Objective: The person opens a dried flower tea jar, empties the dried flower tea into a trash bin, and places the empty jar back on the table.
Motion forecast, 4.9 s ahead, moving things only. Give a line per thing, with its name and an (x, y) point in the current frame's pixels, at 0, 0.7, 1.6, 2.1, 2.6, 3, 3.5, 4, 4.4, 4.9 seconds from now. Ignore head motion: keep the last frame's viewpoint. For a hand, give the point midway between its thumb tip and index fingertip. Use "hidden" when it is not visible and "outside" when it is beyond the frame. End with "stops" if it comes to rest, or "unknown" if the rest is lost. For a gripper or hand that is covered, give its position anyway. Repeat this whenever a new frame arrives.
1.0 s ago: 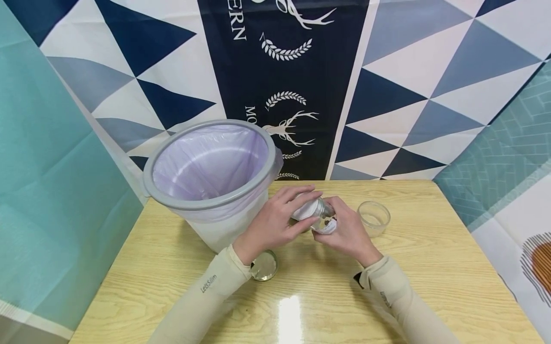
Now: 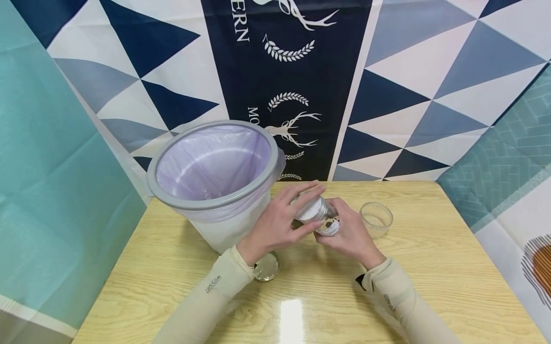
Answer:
clear plastic tea jar with white label: (325, 219) (323, 220) (324, 220) (324, 220) (327, 216) (327, 213) (333, 207) (336, 204) stops
round screw lid with white liner: (309, 206) (305, 207) (305, 207) (305, 208) (301, 209) (296, 213) (279, 234) (257, 251) (239, 265) (230, 274)
left hand: (332, 207) (329, 206) (329, 205) (328, 209) (323, 205) (319, 210) (304, 231) (275, 250) (255, 265) (247, 273)
right hand: (328, 220) (325, 222) (326, 222) (327, 222) (330, 221) (331, 219) (336, 214) (337, 209) stops

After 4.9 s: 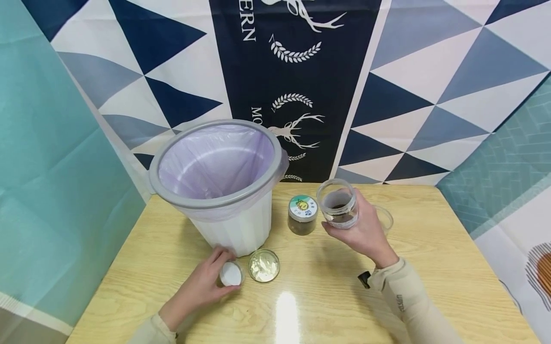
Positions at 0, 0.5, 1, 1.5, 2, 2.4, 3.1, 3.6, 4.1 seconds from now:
clear plastic tea jar with white label: (339, 205) (340, 206) (341, 205) (346, 178) (329, 122) (300, 90) (284, 86) (274, 84) (282, 88)
left hand: (247, 274) (246, 278) (245, 280) (171, 214) (162, 136) (183, 144) stops
right hand: (340, 209) (340, 209) (341, 209) (347, 183) (333, 132) (310, 104) (301, 95) (292, 88) (289, 84)

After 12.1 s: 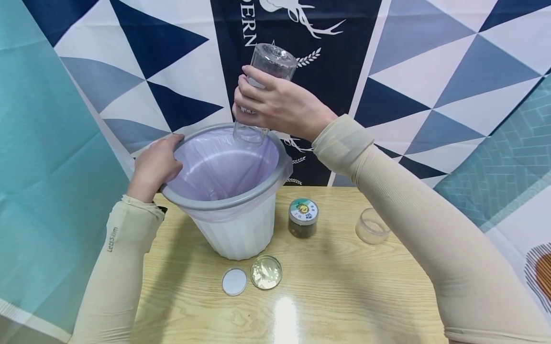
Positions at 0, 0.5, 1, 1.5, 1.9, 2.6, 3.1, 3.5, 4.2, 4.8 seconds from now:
clear plastic tea jar with white label: (262, 94) (273, 93) (279, 106) (277, 110) (307, 131) (334, 167) (337, 190) (340, 204) (349, 220) (351, 226)
left hand: (187, 149) (195, 143) (202, 124) (252, 143) (298, 167) (324, 194) (328, 210) (333, 219) (342, 235) (346, 240)
right hand: (260, 97) (267, 92) (281, 99) (289, 112) (310, 140) (331, 172) (335, 193) (340, 206) (351, 224) (354, 230)

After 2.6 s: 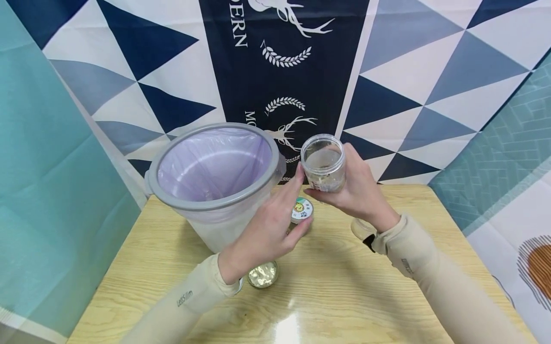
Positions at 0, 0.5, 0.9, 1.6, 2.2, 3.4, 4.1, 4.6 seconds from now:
clear plastic tea jar with white label: (325, 165) (329, 188) (332, 202) (342, 218) (345, 224) (355, 222) stops
left hand: (315, 192) (320, 208) (326, 217) (336, 233) (340, 237) (349, 239) (329, 224) (305, 199)
right hand: (323, 171) (328, 191) (333, 204) (345, 222) (348, 227) (360, 223) (380, 214) (334, 204)

